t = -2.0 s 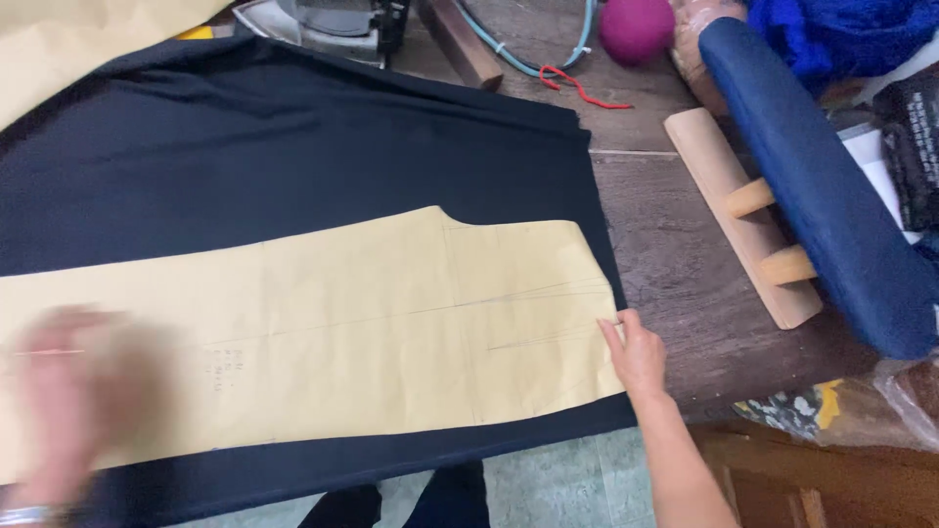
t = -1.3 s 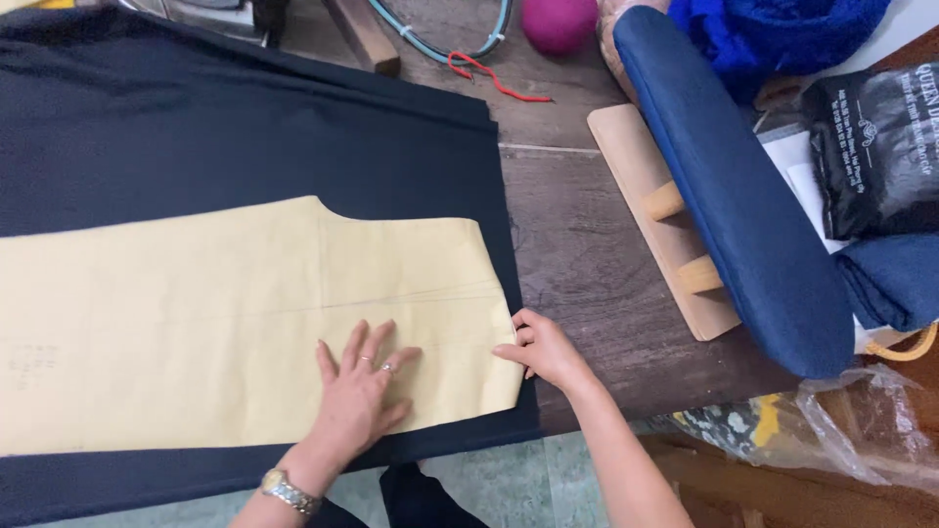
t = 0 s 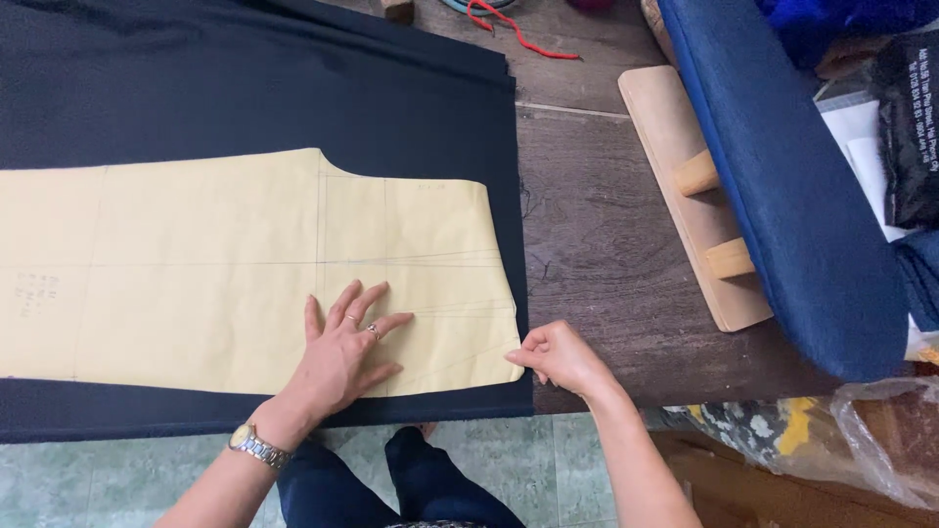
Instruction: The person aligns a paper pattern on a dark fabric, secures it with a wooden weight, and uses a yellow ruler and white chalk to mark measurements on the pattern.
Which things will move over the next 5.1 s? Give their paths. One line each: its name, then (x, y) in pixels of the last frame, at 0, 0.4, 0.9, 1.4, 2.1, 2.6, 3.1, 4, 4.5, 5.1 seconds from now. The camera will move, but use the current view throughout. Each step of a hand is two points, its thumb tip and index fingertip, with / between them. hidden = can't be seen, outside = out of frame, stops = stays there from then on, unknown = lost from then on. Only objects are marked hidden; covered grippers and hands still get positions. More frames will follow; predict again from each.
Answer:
flat yellow paper trouser pattern with pencil lines: (220, 267) (236, 269) (254, 266) (290, 263) stops
left hand: (394, 372)/(406, 322) (448, 372)/(478, 345) (458, 398)/(507, 372) (466, 401)/(518, 375) (469, 401)/(519, 374) (503, 425)/(520, 375) (509, 393)/(517, 373) (514, 397)/(521, 372) (505, 387)/(514, 378) (505, 400)/(503, 391)
right hand: (511, 358)/(521, 363) (506, 360)/(526, 372) (541, 362)/(534, 376) (543, 384)/(528, 382) (535, 414)/(535, 392) (537, 398)/(534, 400) (533, 396)/(523, 394) (518, 388)/(522, 406) (528, 408)/(532, 423) (520, 408)/(518, 417)

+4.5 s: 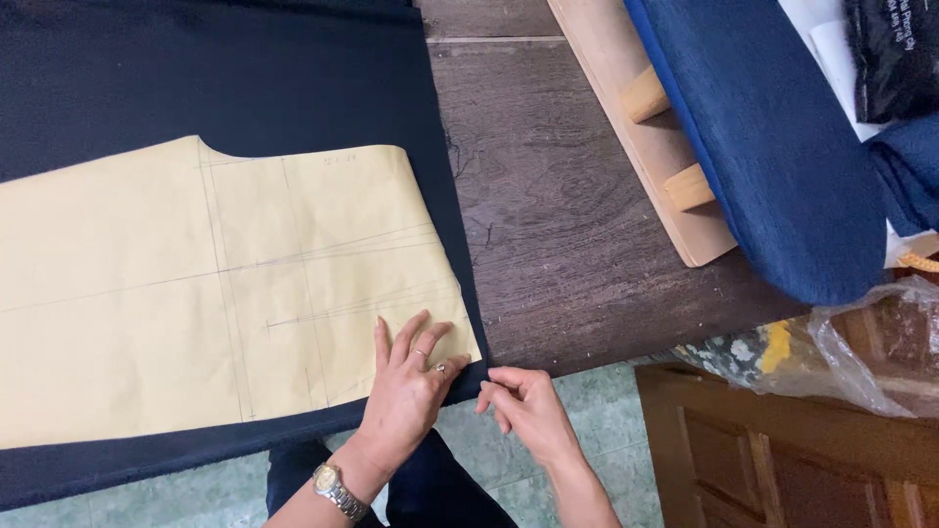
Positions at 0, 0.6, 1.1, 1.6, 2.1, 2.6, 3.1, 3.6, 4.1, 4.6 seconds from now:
left hand: (457, 373)/(467, 361) (460, 386)/(456, 376) (456, 378)/(454, 376) (462, 394)/(455, 386) (463, 387)/(458, 373) (456, 383)/(452, 384) (463, 394)/(455, 385) (445, 384)/(452, 370) (439, 377)/(460, 358) (439, 380)/(464, 358)
right hand: (486, 389)/(491, 405) (477, 392)/(476, 401) (480, 385)/(465, 377) (478, 382)/(471, 383) (472, 389)/(468, 382) (476, 387)/(474, 387) (475, 385)/(473, 391) (496, 402)/(491, 406) (514, 364)/(511, 371) (476, 301)/(471, 300)

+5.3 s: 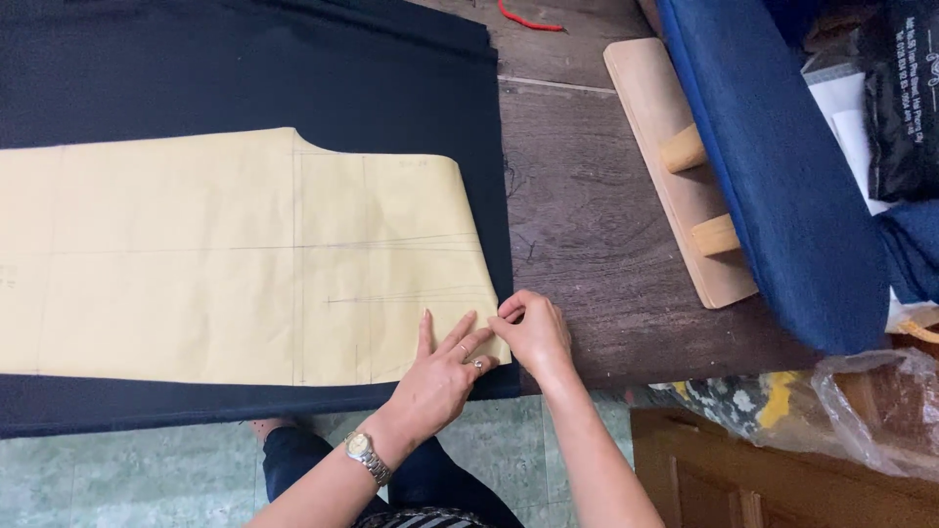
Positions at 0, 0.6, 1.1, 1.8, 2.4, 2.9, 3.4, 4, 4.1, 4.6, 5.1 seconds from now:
flat yellow paper trouser pattern with pencil lines: (217, 255) (200, 257) (198, 258) (197, 256) (197, 258) (197, 259) (192, 261) (182, 252) (179, 252) (180, 246) (119, 238)
left hand: (469, 379)/(489, 365) (466, 379)/(491, 366) (363, 357)/(371, 328) (341, 365)/(348, 345) (341, 364)/(352, 339) (340, 364)/(353, 341) (342, 359)/(357, 334) (389, 343)/(397, 280) (401, 352)/(415, 273) (395, 284)/(459, 249) (400, 303)/(459, 251)
right hand: (493, 320)/(500, 317) (497, 322)/(505, 322) (503, 325)/(508, 321) (501, 324)/(509, 320) (500, 320)/(509, 324) (501, 320)/(511, 325) (502, 319)/(512, 325) (505, 312)/(516, 316) (505, 313)/(517, 318) (506, 307)/(519, 307) (438, 175)/(429, 150)

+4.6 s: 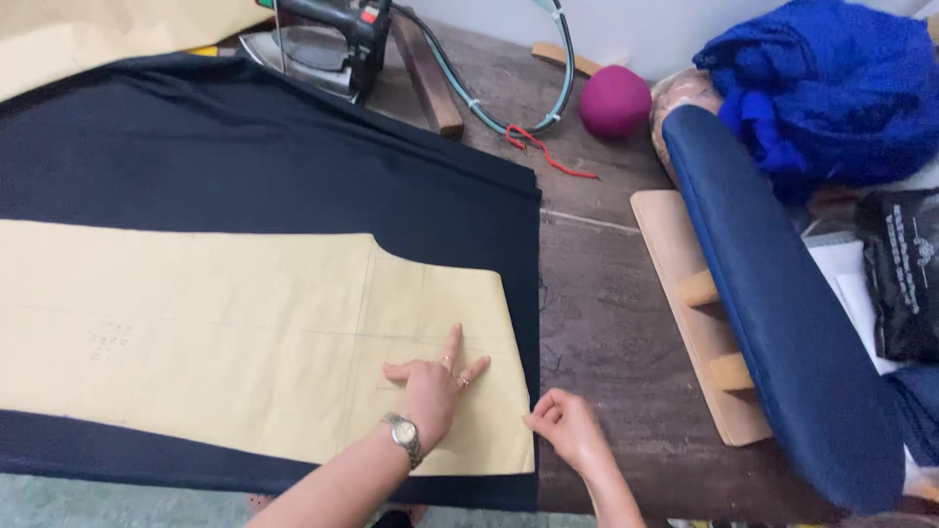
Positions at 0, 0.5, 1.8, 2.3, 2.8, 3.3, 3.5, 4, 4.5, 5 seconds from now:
flat yellow paper trouser pattern with pencil lines: (257, 329) (215, 326) stops
dark wooden block weight: (425, 73) (425, 73) (425, 73) (425, 66) (483, 121) (358, 250) (259, 337) (290, 327) stops
left hand: (427, 383)/(488, 359) (430, 403)/(489, 361) (438, 375)/(493, 356) (456, 380)/(497, 353) (442, 380)/(495, 346) (447, 395)/(498, 352) (468, 420)/(489, 389) (477, 422)/(488, 386) (443, 373)/(460, 331) (436, 384)/(453, 363)
right hand: (526, 419)/(538, 421) (479, 293)/(474, 269) (493, 252)/(500, 227) (423, 118)/(452, 98) (521, 150)/(513, 146) (418, 303)/(408, 248) (353, 352)/(322, 312) (351, 347)/(333, 310) (467, 323)/(466, 285) (453, 357)/(458, 316)

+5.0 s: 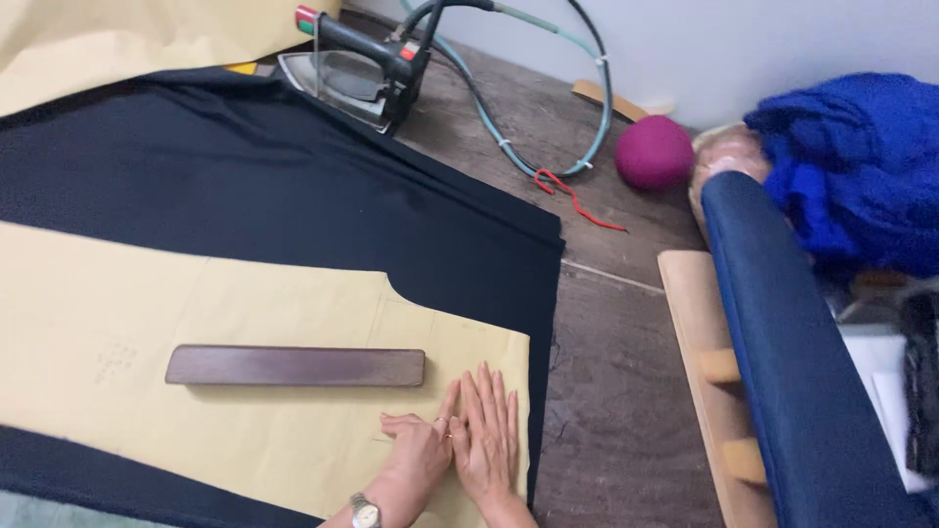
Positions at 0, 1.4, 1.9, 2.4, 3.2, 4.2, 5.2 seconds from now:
left hand: (435, 434)/(456, 411) (305, 480)/(337, 444) (287, 473)/(314, 437) (286, 472)/(314, 437) (287, 473)/(314, 437) (4, 379)/outside (7, 381)/outside
right hand: (455, 420)/(466, 373) (426, 448)/(459, 405) stops

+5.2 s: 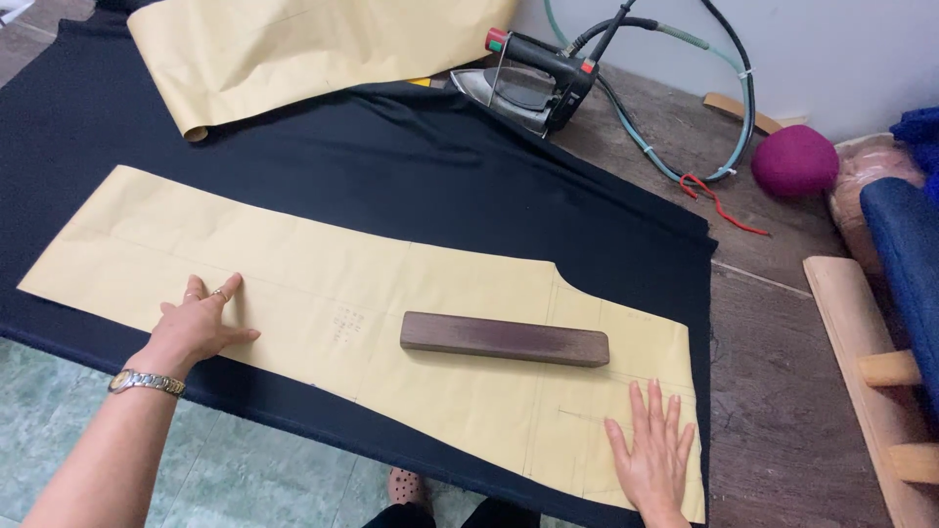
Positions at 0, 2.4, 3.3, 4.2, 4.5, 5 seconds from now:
creased yellow paper trouser pattern with curled end: (323, 37) (323, 37) (323, 37) (323, 37) outside outside
left hand: (257, 335)/(235, 276) (449, 445)/(439, 448) (353, 399)/(354, 380) (185, 219)/(179, 183) (169, 162)/(141, 97) (108, 104)/outside
right hand: (610, 424)/(636, 384) (609, 421)/(637, 382) (537, 287)/(535, 271) (319, 125)/(305, 103) (288, 65)/(284, 40) (69, 8)/(84, 21)

